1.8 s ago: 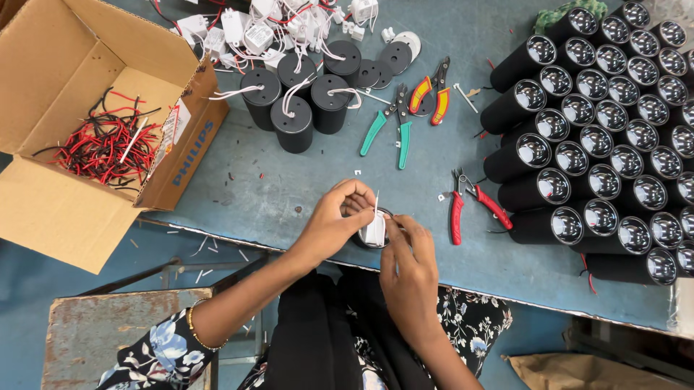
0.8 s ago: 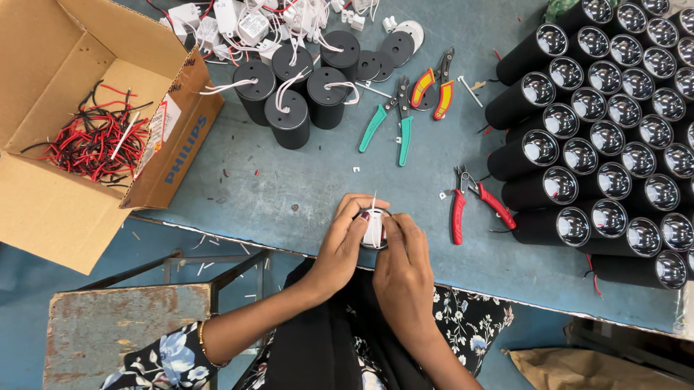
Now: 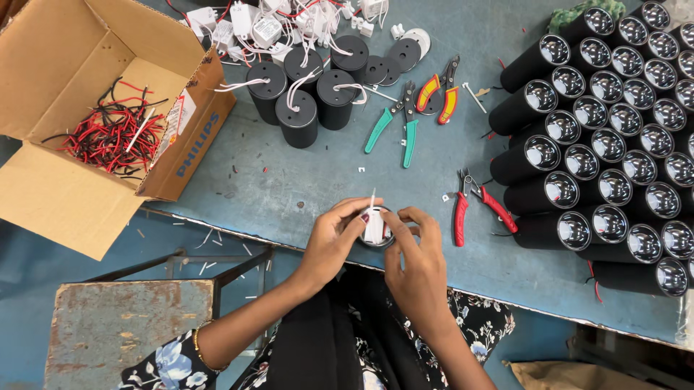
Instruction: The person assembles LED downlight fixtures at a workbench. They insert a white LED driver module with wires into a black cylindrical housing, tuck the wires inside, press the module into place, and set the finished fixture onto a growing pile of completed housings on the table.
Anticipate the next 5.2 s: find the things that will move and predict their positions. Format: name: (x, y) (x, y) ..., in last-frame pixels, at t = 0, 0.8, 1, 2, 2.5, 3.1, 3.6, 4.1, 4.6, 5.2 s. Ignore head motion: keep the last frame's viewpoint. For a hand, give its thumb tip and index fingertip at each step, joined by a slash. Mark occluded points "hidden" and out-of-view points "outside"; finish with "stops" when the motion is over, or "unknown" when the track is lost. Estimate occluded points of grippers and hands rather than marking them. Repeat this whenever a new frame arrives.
black cylindrical housing: (375, 230) (359, 238) (357, 239) (348, 247) (347, 249) (345, 253) (333, 255) (332, 257) (330, 257) (323, 256)
white LED driver module with wires: (374, 225) (362, 234) (359, 238) (351, 245) (348, 246) (347, 251) (338, 252) (334, 256) (332, 254) (326, 254)
left hand: (365, 218)/(378, 202) (370, 267)/(376, 213) (366, 267)/(371, 213) (357, 271)/(346, 225) (351, 273)/(347, 230) (345, 276)/(341, 246) (338, 279)/(335, 241) (342, 283)/(339, 241) (339, 282)/(333, 248) (332, 280)/(325, 249)
right hand: (396, 242)/(387, 213) (384, 246)/(352, 228) (380, 246)/(351, 233) (368, 266)/(361, 230) (365, 270)/(358, 233) (361, 271)/(353, 236) (350, 275)/(348, 237) (349, 277)/(348, 240) (349, 274)/(345, 243) (342, 274)/(334, 242)

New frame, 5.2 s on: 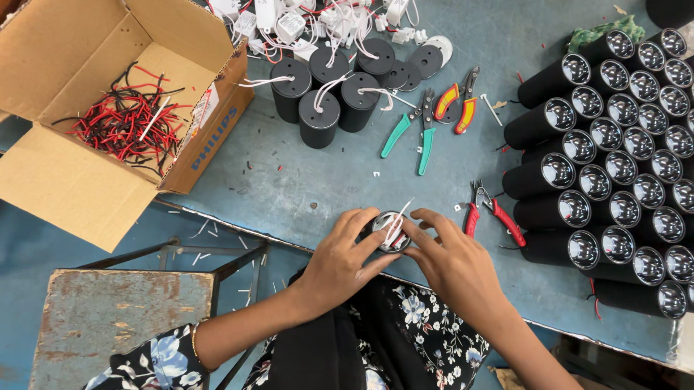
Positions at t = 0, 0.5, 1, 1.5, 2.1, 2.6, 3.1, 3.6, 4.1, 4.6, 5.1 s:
black cylindrical housing: (387, 233) (377, 240) (373, 242) (372, 241) (370, 241) (369, 241) (362, 249) (363, 246) (362, 246) (369, 235) (368, 239)
white LED driver module with wires: (390, 231) (380, 237) (375, 241) (376, 240) (374, 240) (373, 241) (365, 248) (366, 246) (363, 249) (370, 235) (370, 239)
left hand: (393, 259)/(391, 225) (382, 265)/(379, 234) (381, 267)/(369, 233) (382, 266)/(369, 237) (379, 265)/(372, 225) (375, 266)/(376, 227) (365, 277)/(366, 234) (363, 270)/(366, 233) (360, 270)/(373, 237) (353, 247)/(380, 222) (353, 237)/(382, 221)
right hand: (406, 253)/(401, 218) (395, 259)/(389, 227) (393, 263)/(388, 233) (389, 260)/(388, 225) (387, 264)/(390, 230) (387, 264)/(394, 238) (368, 281)/(381, 246) (362, 277)/(384, 240) (370, 270)/(386, 239) (369, 258)/(397, 225) (345, 248)/(370, 217)

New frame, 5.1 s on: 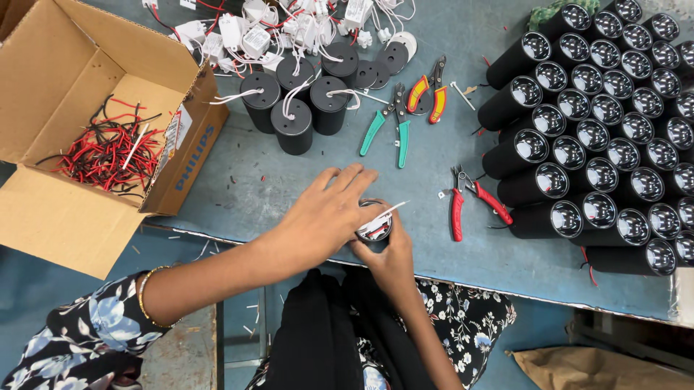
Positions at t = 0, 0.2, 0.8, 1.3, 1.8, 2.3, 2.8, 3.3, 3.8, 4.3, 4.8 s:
black cylindrical housing: (373, 225) (377, 230) (389, 207) (383, 189) (386, 203) (394, 215) (393, 220) (394, 221) (403, 227) (396, 265) (394, 282)
white LED driver module with wires: (374, 223) (378, 227) (394, 200) (385, 186) (388, 190) (398, 201) (396, 208) (398, 209) (408, 213) (402, 254) (398, 281)
left hand: (356, 224)/(385, 202) (354, 247)/(381, 212) (413, 173)/(422, 181) (395, 131)/(407, 134) (396, 172)/(408, 167) (386, 219)/(401, 207) (384, 228)/(400, 215) (396, 229)/(404, 217) (393, 236)/(411, 223) (395, 277)/(411, 266) (395, 300)/(409, 286)
right hand: (350, 238)/(371, 203) (361, 247)/(374, 205) (378, 226)/(385, 190) (372, 207)/(372, 168) (376, 219)/(379, 180) (376, 237)/(380, 194) (377, 239)/(381, 196) (376, 241)/(380, 200) (382, 247)/(387, 200) (376, 280)/(382, 245) (373, 295)/(381, 265)

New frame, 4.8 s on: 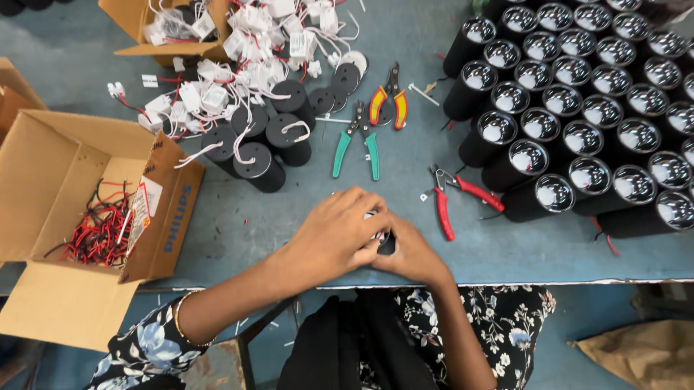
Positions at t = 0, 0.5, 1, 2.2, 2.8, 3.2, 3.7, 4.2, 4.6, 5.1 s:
black cylindrical housing: (380, 235) (381, 234) (385, 236) (388, 246) (393, 247) (393, 255) (396, 258) (394, 261) (394, 264) (398, 268)
white LED driver module with wires: (374, 225) (375, 230) (383, 227) (382, 239) (391, 239) (388, 249) (391, 253) hidden hidden hidden
left hand: (376, 244)/(384, 227) (379, 243)/(387, 228) (382, 245)/(386, 230) (387, 251)/(387, 220) (399, 242)/(391, 223) (395, 261)/(391, 233) (397, 267)/(400, 260) (389, 271)/(394, 259) (386, 273)/(389, 266) (386, 274)/(390, 269)
right hand: (368, 258)/(371, 229) (373, 255)/(372, 225) (374, 257)/(372, 216) (376, 270)/(376, 223) (384, 271)/(382, 214) (385, 280)/(380, 226) (384, 279)/(382, 231) (381, 279)/(380, 250) (384, 281)/(379, 246) (378, 282)/(379, 241)

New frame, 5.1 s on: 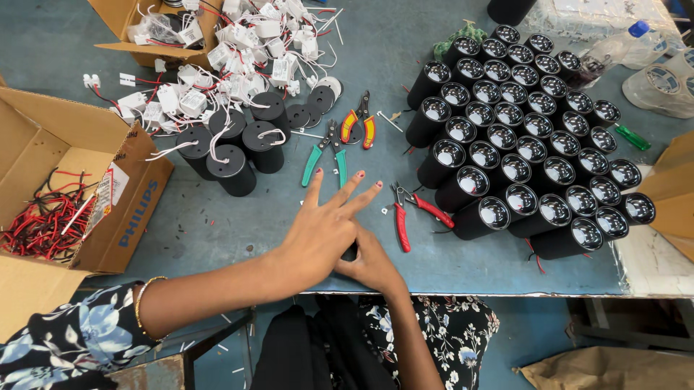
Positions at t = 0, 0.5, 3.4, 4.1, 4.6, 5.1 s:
black cylindrical housing: (346, 245) (343, 247) (325, 191) (321, 191) (319, 197) (316, 199)
white LED driver module with wires: hidden (340, 242) (328, 191) (323, 190) (308, 185) (305, 190)
left hand: (333, 246)/(337, 242) (333, 251)/(344, 244) (310, 218)/(351, 187) (310, 216)/(335, 183) (308, 219)/(332, 186) (305, 220)/(329, 190)

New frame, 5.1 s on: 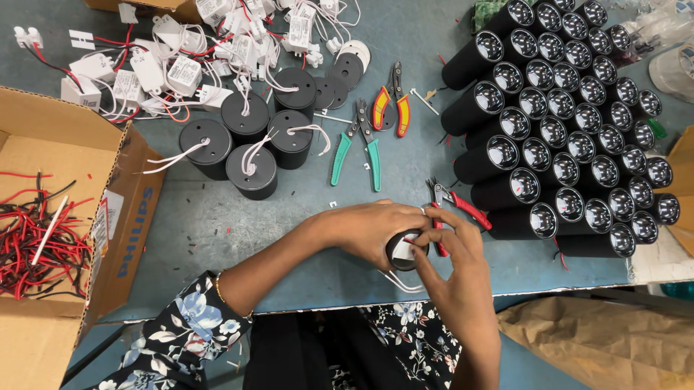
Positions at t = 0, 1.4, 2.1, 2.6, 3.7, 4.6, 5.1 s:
black cylindrical housing: (403, 249) (393, 237) (380, 241) (380, 241) (368, 250) (358, 250) (357, 253)
white LED driver module with wires: (404, 249) (412, 242) (397, 241) (399, 240) (374, 248) (364, 249) (362, 251)
left hand: (392, 273)/(420, 240) (391, 240)/(415, 228) (392, 249)/(403, 233) (392, 250)/(405, 232) (399, 245)/(405, 237) (370, 239)/(377, 234) (375, 242)/(377, 237)
right hand: (412, 254)/(420, 242) (427, 253)/(430, 245) (417, 251)/(424, 235) (419, 249)/(425, 243) (410, 254)/(406, 250) (378, 251)/(378, 245) (380, 256)/(378, 247)

